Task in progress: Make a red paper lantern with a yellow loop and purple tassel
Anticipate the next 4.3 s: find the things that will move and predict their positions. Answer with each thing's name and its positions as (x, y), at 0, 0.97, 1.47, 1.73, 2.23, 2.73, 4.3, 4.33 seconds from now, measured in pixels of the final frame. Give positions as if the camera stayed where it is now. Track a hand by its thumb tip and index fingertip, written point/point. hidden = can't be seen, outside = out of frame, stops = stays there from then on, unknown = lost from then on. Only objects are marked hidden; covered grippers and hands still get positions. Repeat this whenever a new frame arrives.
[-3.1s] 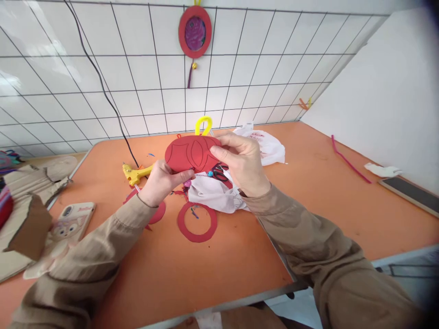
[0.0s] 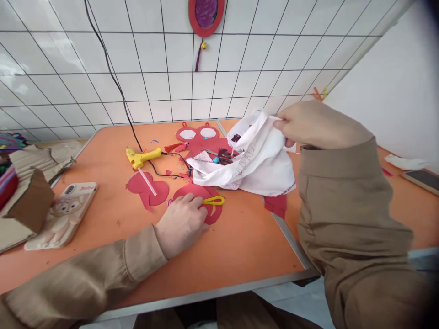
red paper lantern with yellow loop and purple tassel: (191, 197) (175, 209) stops
white cloth with pink floral print: (250, 164) (281, 134) (307, 108) (301, 112) (231, 165) (239, 156) (247, 155) (248, 154)
left hand: (205, 223)/(199, 221) (213, 181)/(205, 164) (200, 121)/(199, 126) (198, 122)/(194, 127) (206, 137)/(210, 137) (211, 151)/(212, 146) (207, 141)/(197, 144) (203, 137)/(198, 140)

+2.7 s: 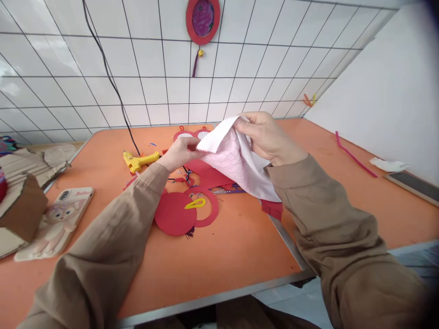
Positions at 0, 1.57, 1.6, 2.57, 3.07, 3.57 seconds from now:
white cloth with pink floral print: (237, 160) (245, 159) (245, 159) (238, 149) (207, 140) (237, 144)
left hand: (209, 155)/(210, 150) (205, 146)/(196, 148) (202, 142)/(196, 145) (193, 124)/(184, 130) (148, 98)/(138, 103) (197, 128)/(202, 104)
right hand: (225, 121)/(239, 134) (282, 129)/(261, 115) (282, 129)/(261, 121) (263, 129)/(259, 117) (263, 127)/(265, 127) (252, 109)/(251, 104)

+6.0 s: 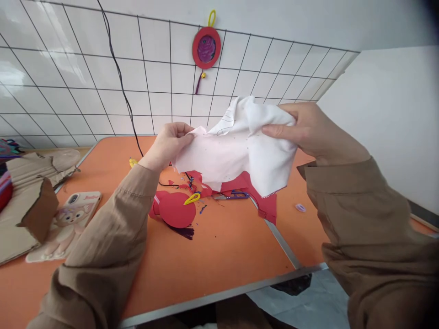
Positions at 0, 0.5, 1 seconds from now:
white cloth with pink floral print: (244, 146) (240, 182) (239, 187)
left hand: (195, 136)/(195, 137) (210, 192)/(214, 201) (219, 171)/(213, 175)
right hand: (261, 131)/(271, 130) (274, 178)/(262, 168) (250, 188)/(231, 175)

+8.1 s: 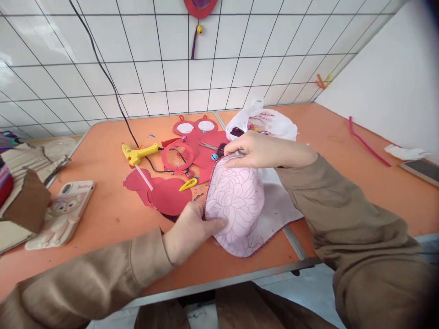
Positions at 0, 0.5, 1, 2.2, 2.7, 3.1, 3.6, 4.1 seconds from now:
white cloth with pink floral print: (246, 201) (241, 191) (245, 192) (256, 201) (250, 204) (248, 201) (248, 208) (257, 220)
left hand: (235, 221)/(224, 217) (215, 204)/(195, 223) (212, 202)/(197, 226) (251, 264)/(243, 273) (255, 292)/(241, 289) (277, 324)/(221, 294) (221, 165)/(217, 157) (239, 230)/(255, 236)
right hand: (222, 164)/(229, 166) (222, 158)/(238, 157) (228, 148)/(246, 150) unknown

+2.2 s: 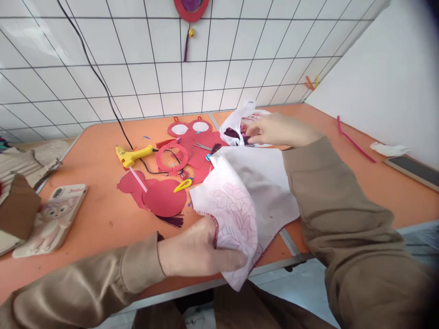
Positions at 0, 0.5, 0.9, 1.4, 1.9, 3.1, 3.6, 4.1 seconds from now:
white cloth with pink floral print: (248, 199) (244, 203) (241, 200) (242, 207) (251, 218) (237, 223) (224, 208) (228, 164)
left hand: (243, 262)/(236, 272) (248, 289)/(234, 287) (268, 320)/(214, 293) (215, 166)/(211, 158) (233, 229)/(249, 235) (221, 161)/(220, 150) (182, 144)/(184, 149) (174, 140)/(163, 147)

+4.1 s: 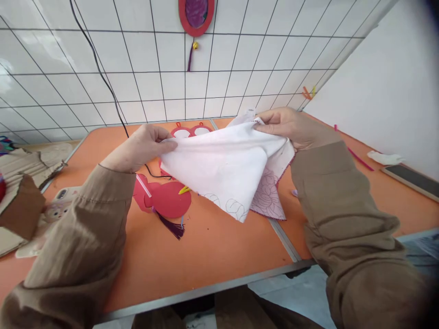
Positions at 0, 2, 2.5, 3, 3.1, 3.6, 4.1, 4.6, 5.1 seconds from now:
red paper lantern with yellow loop and purple tassel: (171, 199) (171, 199) (174, 207) (168, 217) stops
white cloth with pink floral print: (230, 169) (232, 173) (242, 162) (237, 170) (235, 170) (226, 190) (219, 186) (218, 179) (216, 183)
left hand: (178, 145)/(168, 152) (168, 170)/(164, 180) (163, 200)/(164, 193) (142, 180)/(144, 182) (144, 179)/(145, 182) (200, 158)/(205, 181) (186, 158)/(187, 162) (189, 168)/(185, 155) (185, 169)/(185, 166)
right hand: (249, 130)/(250, 131) (230, 144)/(241, 149) (259, 130)/(260, 138) (245, 138)/(248, 143) (241, 141)/(246, 144) (206, 163)/(209, 175) (204, 183)/(210, 179) (215, 163)/(224, 171) (213, 164)/(214, 168)

